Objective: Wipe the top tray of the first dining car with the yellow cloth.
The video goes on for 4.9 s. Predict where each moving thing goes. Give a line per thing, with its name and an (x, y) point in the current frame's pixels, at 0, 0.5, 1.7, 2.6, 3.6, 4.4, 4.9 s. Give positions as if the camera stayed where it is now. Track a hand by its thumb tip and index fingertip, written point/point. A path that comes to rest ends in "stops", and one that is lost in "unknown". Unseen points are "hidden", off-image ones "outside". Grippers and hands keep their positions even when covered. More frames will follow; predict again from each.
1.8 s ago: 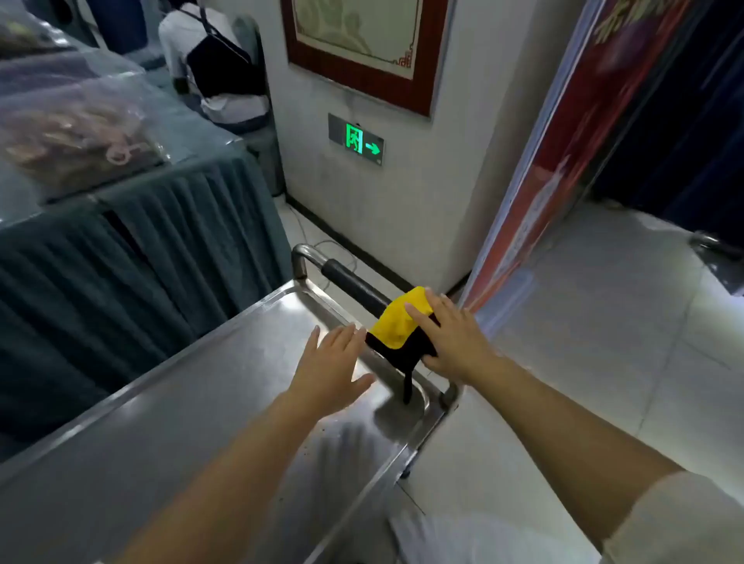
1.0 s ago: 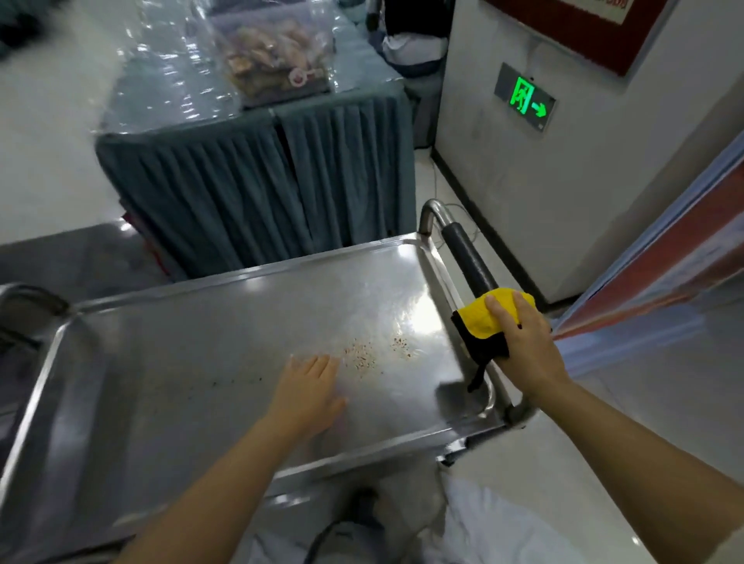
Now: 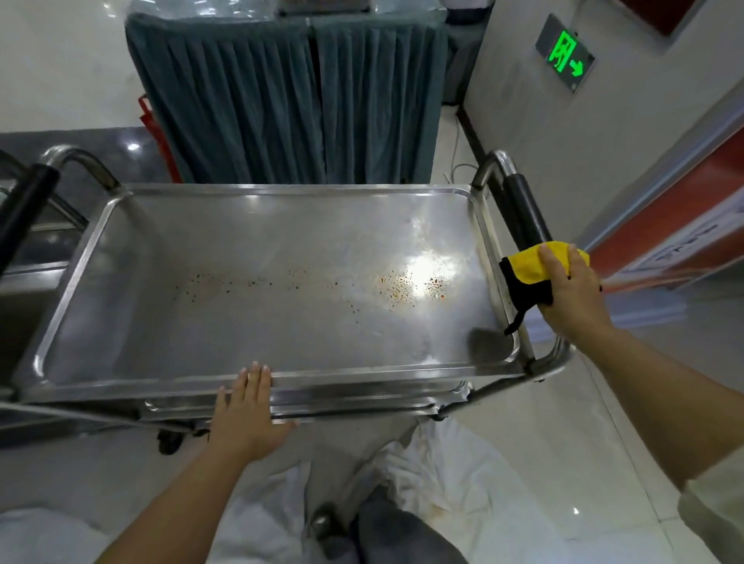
yellow cloth with black trim: (539, 272) (540, 295) (450, 305) (409, 218) (395, 370) (345, 247) (331, 236)
left hand: (298, 412)/(263, 363) (307, 430)/(268, 392) (383, 382)/(291, 363) (380, 377)/(289, 356) (307, 391)/(219, 369) (303, 384)/(217, 366) (305, 390)/(217, 365)
right hand: (548, 299)/(545, 250) (550, 323)/(528, 287) (438, 330)/(430, 300) (398, 228)/(387, 219) (379, 391)/(372, 362) (341, 260)/(324, 247) (335, 244)/(312, 252)

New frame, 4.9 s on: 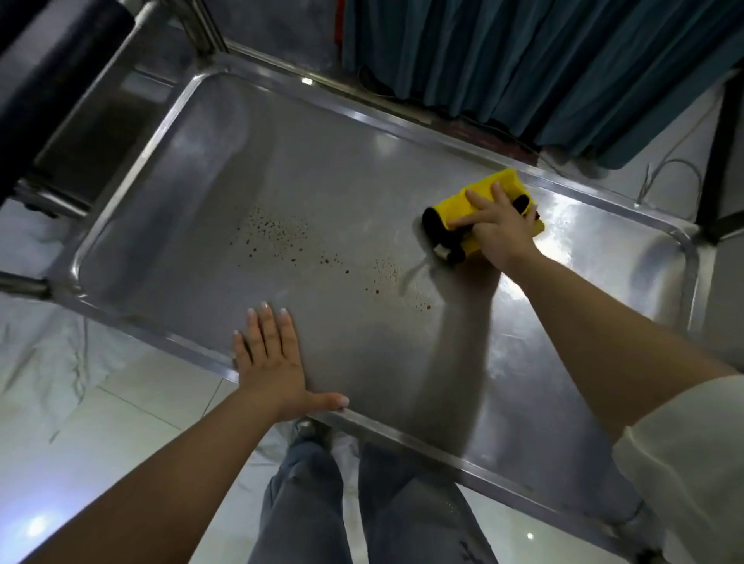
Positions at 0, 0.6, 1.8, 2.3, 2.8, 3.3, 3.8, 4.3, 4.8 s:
yellow cloth with black trim: (481, 215) (453, 359) (424, 163) (419, 189) (364, 305) (335, 314) (349, 237) (342, 126) (309, 178)
left hand: (351, 397)/(276, 308) (328, 384)/(275, 309) (298, 353)/(223, 269) (300, 350)/(227, 268) (259, 348)/(225, 274) (192, 287)/(187, 232) (199, 283)/(193, 234) (207, 271)/(198, 222) (208, 268)/(201, 221)
right hand: (480, 228)/(445, 222) (412, 358)/(425, 360) (415, 185)/(401, 146) (402, 209)/(400, 174) (334, 314)/(361, 279) (299, 325)/(329, 283) (316, 231)/(356, 199) (323, 135)/(322, 96) (293, 189)/(295, 148)

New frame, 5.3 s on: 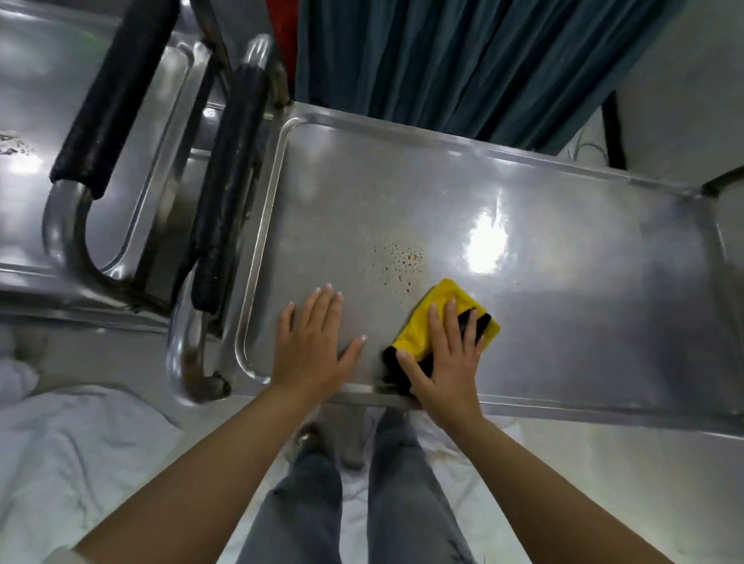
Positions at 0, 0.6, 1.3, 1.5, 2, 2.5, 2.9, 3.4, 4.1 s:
yellow cloth with black trim: (442, 335) (424, 264) (381, 147) (364, 155) (393, 253) (361, 262) (335, 178) (441, 160) (405, 307)
left hand: (360, 334)/(334, 293) (324, 319)/(290, 281) (323, 314)/(289, 274) (324, 315)/(290, 274) (325, 318)/(291, 276) (313, 312)/(290, 278) (313, 309)/(289, 275) (315, 308)/(291, 272) (313, 305)/(295, 272)
right hand: (401, 349)/(435, 302) (386, 289)/(404, 241) (374, 162)/(348, 132) (351, 167)/(329, 157) (365, 285)/(362, 244) (349, 302)/(326, 259) (317, 212)/(299, 176) (420, 179)/(418, 148) (393, 348)/(375, 308)

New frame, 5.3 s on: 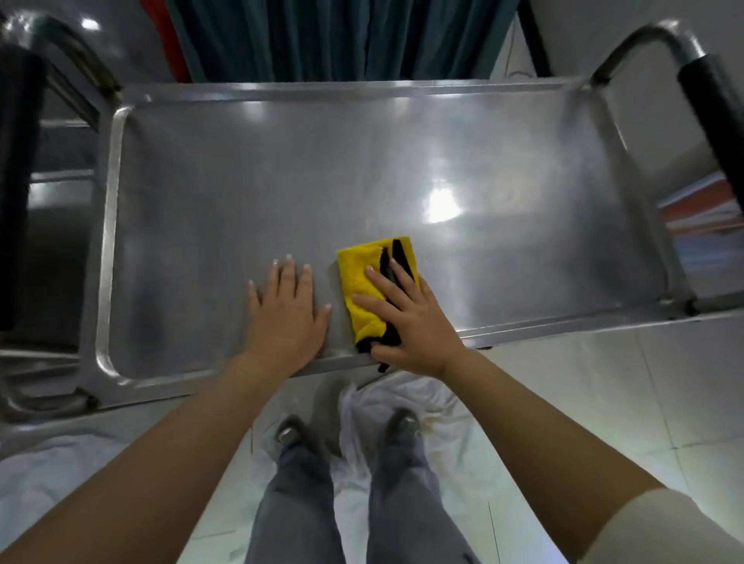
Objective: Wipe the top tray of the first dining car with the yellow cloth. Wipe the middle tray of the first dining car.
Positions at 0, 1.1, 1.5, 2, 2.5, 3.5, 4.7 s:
yellow cloth with black trim: (380, 293) (568, 275) (537, 305) (547, 436) (456, 382) (489, 327) (509, 313)
left hand: (326, 299)/(303, 260) (470, 307)/(414, 252) (418, 386)/(390, 330) (372, 469)/(356, 412) (376, 421)/(366, 382) (393, 345)/(380, 309) (438, 327)/(415, 294)
right hand: (369, 342)/(356, 294) (524, 312)/(536, 276) (519, 346)/(519, 314) (537, 480)/(537, 445) (455, 403)/(448, 379) (489, 336)/(483, 318) (491, 321)/(487, 302)

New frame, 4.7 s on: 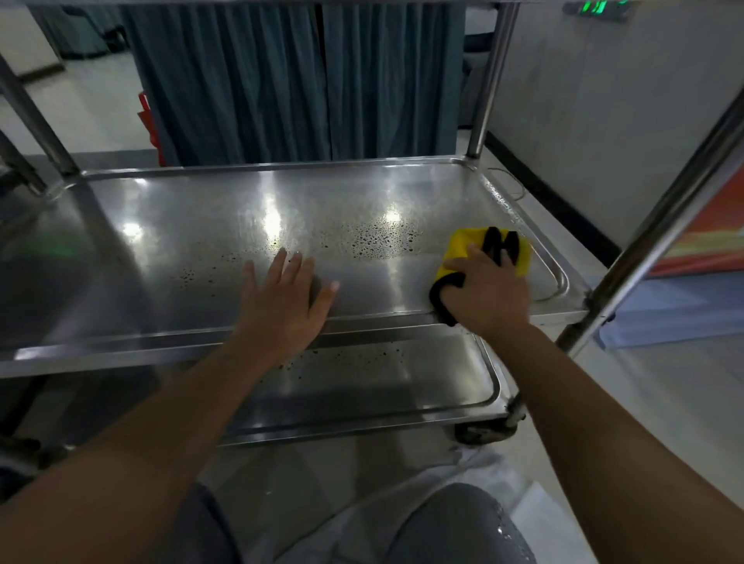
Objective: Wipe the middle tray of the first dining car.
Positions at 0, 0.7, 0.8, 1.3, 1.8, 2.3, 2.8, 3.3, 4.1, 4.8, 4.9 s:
yellow cloth with black trim: (480, 270) (444, 273) (442, 272) (221, 283) (376, 278) (303, 292) (165, 313) (84, 314) (99, 317) (197, 306) (258, 301)
left hand: (336, 284)/(310, 253) (186, 288)/(165, 250) (160, 286)/(126, 257) (149, 286)/(112, 256) (184, 297)/(157, 269) (43, 343)/(20, 317) (50, 340)/outside (19, 343)/outside outside (4, 345)/outside (11, 343)/outside
right hand: (447, 284)/(440, 263) (428, 289)/(428, 262) (424, 289)/(424, 261) (195, 316)/(196, 282) (372, 299)/(363, 271) (270, 313)/(279, 280) (166, 346)/(145, 308) (81, 336)/(46, 310) (121, 332)/(65, 319) (223, 326)/(167, 306) (279, 319)/(233, 297)

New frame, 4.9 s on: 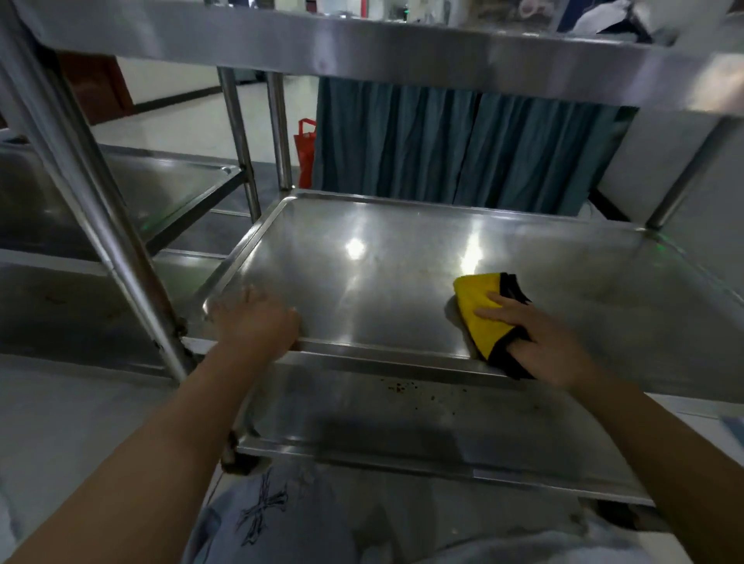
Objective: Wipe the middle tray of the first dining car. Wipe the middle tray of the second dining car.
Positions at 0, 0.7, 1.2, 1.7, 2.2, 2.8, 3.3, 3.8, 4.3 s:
yellow cloth with black trim: (493, 319) (647, 338) (726, 342) (649, 323) (734, 326) outside hidden hidden hidden
left hand: (291, 307)/(271, 297) (510, 323)/(480, 321) (502, 309)/(476, 315) (486, 296)/(468, 297) (488, 299)/(466, 292) (574, 380)/(528, 351) unknown
right hand: (504, 339)/(477, 311) (655, 361)/(631, 331) (702, 350)/(681, 333) (646, 343)/(630, 318) (705, 341)/(699, 320) outside/(730, 354) unknown

